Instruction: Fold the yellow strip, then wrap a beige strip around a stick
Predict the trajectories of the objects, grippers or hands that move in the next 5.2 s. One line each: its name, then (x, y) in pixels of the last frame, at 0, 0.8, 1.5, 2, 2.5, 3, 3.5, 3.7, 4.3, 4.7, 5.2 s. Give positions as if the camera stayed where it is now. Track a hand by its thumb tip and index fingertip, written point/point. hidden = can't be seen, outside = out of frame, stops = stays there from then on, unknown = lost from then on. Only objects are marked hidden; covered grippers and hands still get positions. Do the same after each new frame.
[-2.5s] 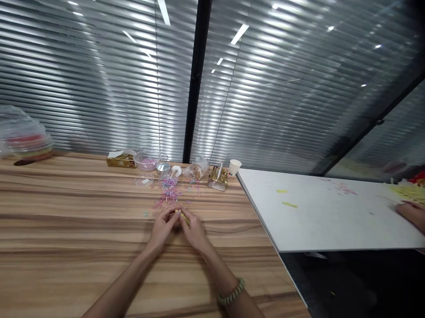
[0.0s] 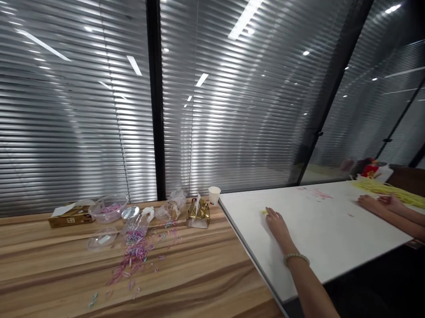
folded yellow strip bundle: (265, 213) (255, 231) (120, 300) (116, 311) outside (120, 311) outside (128, 317) outside outside (137, 303)
right hand: (271, 219)/(265, 218) (257, 230)/(255, 230) (145, 285)/(149, 280) (158, 275)/(159, 273) (149, 293)/(148, 295) (160, 277)/(163, 270) (154, 286)/(162, 282) (158, 281)/(166, 281) (147, 297)/(154, 298) (144, 311)/(138, 297) (159, 287)/(152, 293)

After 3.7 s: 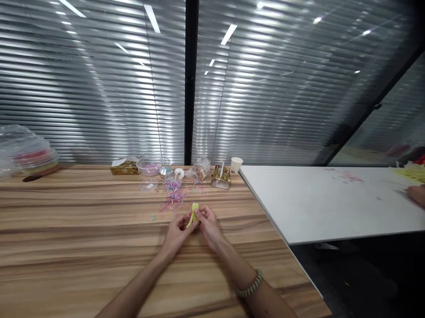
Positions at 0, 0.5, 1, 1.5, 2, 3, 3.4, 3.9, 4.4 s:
folded yellow strip bundle: (193, 213) (193, 225) (188, 221) (193, 212) (194, 214) (195, 215) (199, 209) (194, 211) (192, 213)
left hand: (197, 223)/(195, 221) (190, 218)/(191, 211) (187, 216)/(188, 216) (188, 218)/(188, 215) (186, 220)/(187, 223) (190, 216)/(187, 213) (194, 221)/(195, 221) (192, 224)/(194, 227) (184, 214)/(187, 213)
right hand: (196, 210)/(199, 212) (189, 218)/(192, 221) (187, 225)/(181, 218) (194, 216)/(189, 219) (195, 216)/(188, 210) (191, 217)/(188, 219) (195, 214)/(192, 214) (191, 218)/(187, 219) (191, 217)/(185, 214)

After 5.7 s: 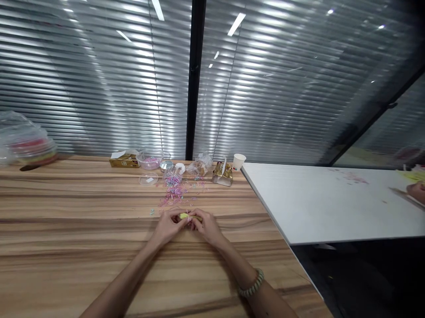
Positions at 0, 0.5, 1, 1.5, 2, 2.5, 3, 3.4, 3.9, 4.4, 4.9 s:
folded yellow strip bundle: (186, 216) (191, 209) (196, 205) (194, 206) (187, 213) (187, 214) (186, 215) (191, 210) (194, 210) (186, 214) (188, 212)
left hand: (190, 218)/(191, 215) (192, 216)/(193, 220) (193, 222)/(195, 224) (190, 212)/(188, 223) (184, 209)/(181, 214) (180, 204)/(186, 208) (183, 205)/(187, 209) (178, 202)/(180, 199) (191, 212)/(193, 208) (189, 210)/(189, 220) (188, 209)/(191, 213)
right hand: (191, 218)/(187, 220) (194, 210)/(193, 213) (198, 205)/(198, 207) (196, 207)/(196, 209) (191, 215)/(187, 217) (195, 215)/(187, 216) (195, 218)/(187, 218) (192, 211)/(191, 212) (195, 208)/(194, 210) (184, 221)/(182, 227) (195, 210)/(192, 210)

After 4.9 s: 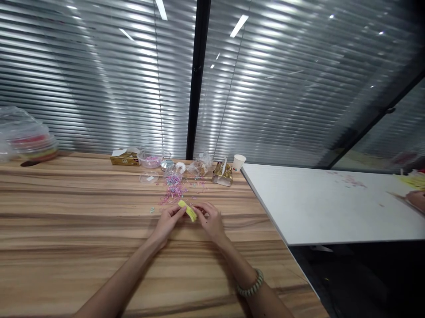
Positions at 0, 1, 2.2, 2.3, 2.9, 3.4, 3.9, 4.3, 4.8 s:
left hand: (188, 208)/(191, 212) (195, 219)/(198, 209) (195, 219)/(198, 210) (196, 218)/(197, 210) (195, 218)/(197, 210) (195, 219)/(197, 211) (194, 218)/(196, 210) stops

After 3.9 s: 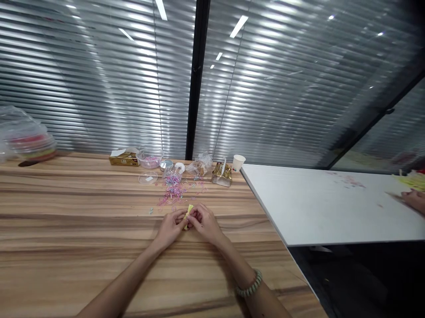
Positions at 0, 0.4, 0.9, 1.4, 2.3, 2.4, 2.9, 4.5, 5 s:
right hand: (189, 216)/(190, 217) (190, 215)/(192, 217) (197, 207)/(197, 209) (193, 209)/(192, 206) (194, 211)/(192, 211) (194, 212)/(189, 211) (194, 212)/(189, 212) (194, 210)/(191, 208) (277, 188)/(274, 183)

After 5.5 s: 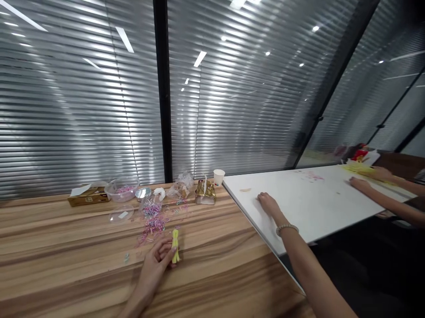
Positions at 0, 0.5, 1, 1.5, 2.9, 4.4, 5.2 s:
folded yellow strip bundle: (175, 246) (169, 243) outside hidden hidden hidden hidden
folded beige strip bundle: (262, 195) (244, 194) (252, 212) (224, 223) (175, 272) (185, 255) (184, 257)
left hand: (178, 248)/(175, 240) (171, 242)/(170, 236) outside unknown
right hand: (257, 197)/(255, 200) (246, 195)/(244, 196) (252, 209)/(256, 215) (224, 223)/(222, 213) (183, 255)/(181, 253) (188, 246)/(186, 254) (183, 254)/(181, 257)

